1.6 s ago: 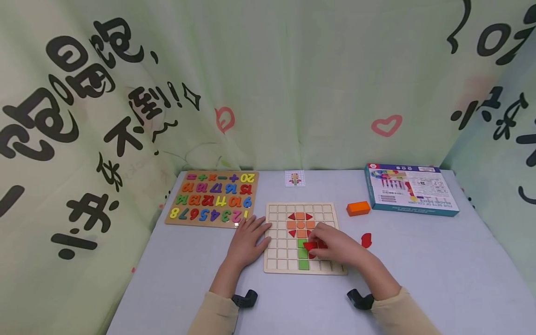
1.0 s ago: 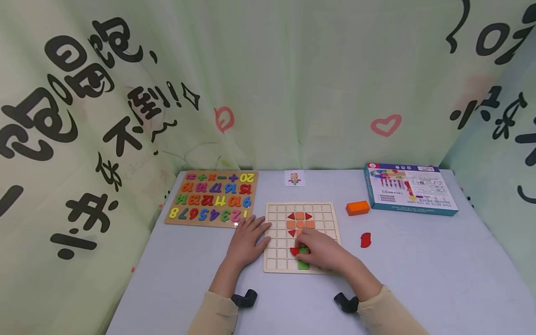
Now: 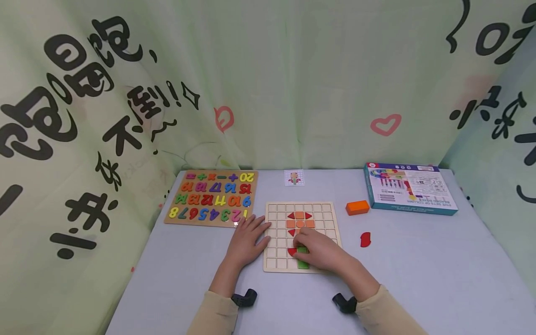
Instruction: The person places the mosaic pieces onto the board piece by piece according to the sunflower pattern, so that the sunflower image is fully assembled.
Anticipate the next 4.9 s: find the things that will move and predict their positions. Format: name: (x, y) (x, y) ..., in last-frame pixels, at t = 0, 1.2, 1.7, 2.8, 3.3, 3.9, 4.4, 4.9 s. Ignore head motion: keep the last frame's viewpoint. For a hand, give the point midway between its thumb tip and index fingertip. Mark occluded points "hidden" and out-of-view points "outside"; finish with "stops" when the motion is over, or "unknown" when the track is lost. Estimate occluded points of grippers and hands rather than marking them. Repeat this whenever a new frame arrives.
red quarter-circle mosaic piece: (365, 235) (366, 236) (364, 234) (365, 231) (347, 230) (313, 239) (297, 240) (291, 242)
right hand: (300, 252) (369, 235) (369, 235) (366, 232) (349, 231) (316, 238) (301, 241) (295, 242)

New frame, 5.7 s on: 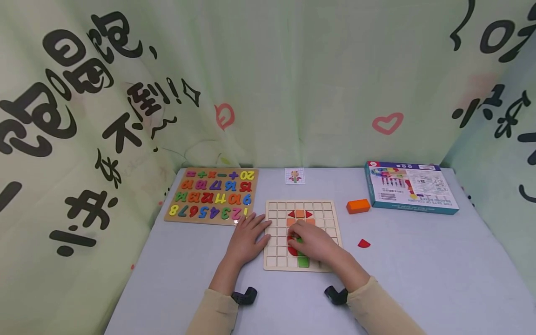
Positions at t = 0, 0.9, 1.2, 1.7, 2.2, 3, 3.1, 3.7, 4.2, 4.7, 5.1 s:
red quarter-circle mosaic piece: (363, 244) (363, 244) (364, 244) (361, 243) (359, 234) (359, 233) (358, 232) (337, 231) (312, 234) (291, 238) (284, 241)
right hand: (296, 239) (358, 235) (366, 240) (366, 241) (365, 231) (363, 233) (362, 232) (342, 232) (317, 235) (298, 238) (289, 240)

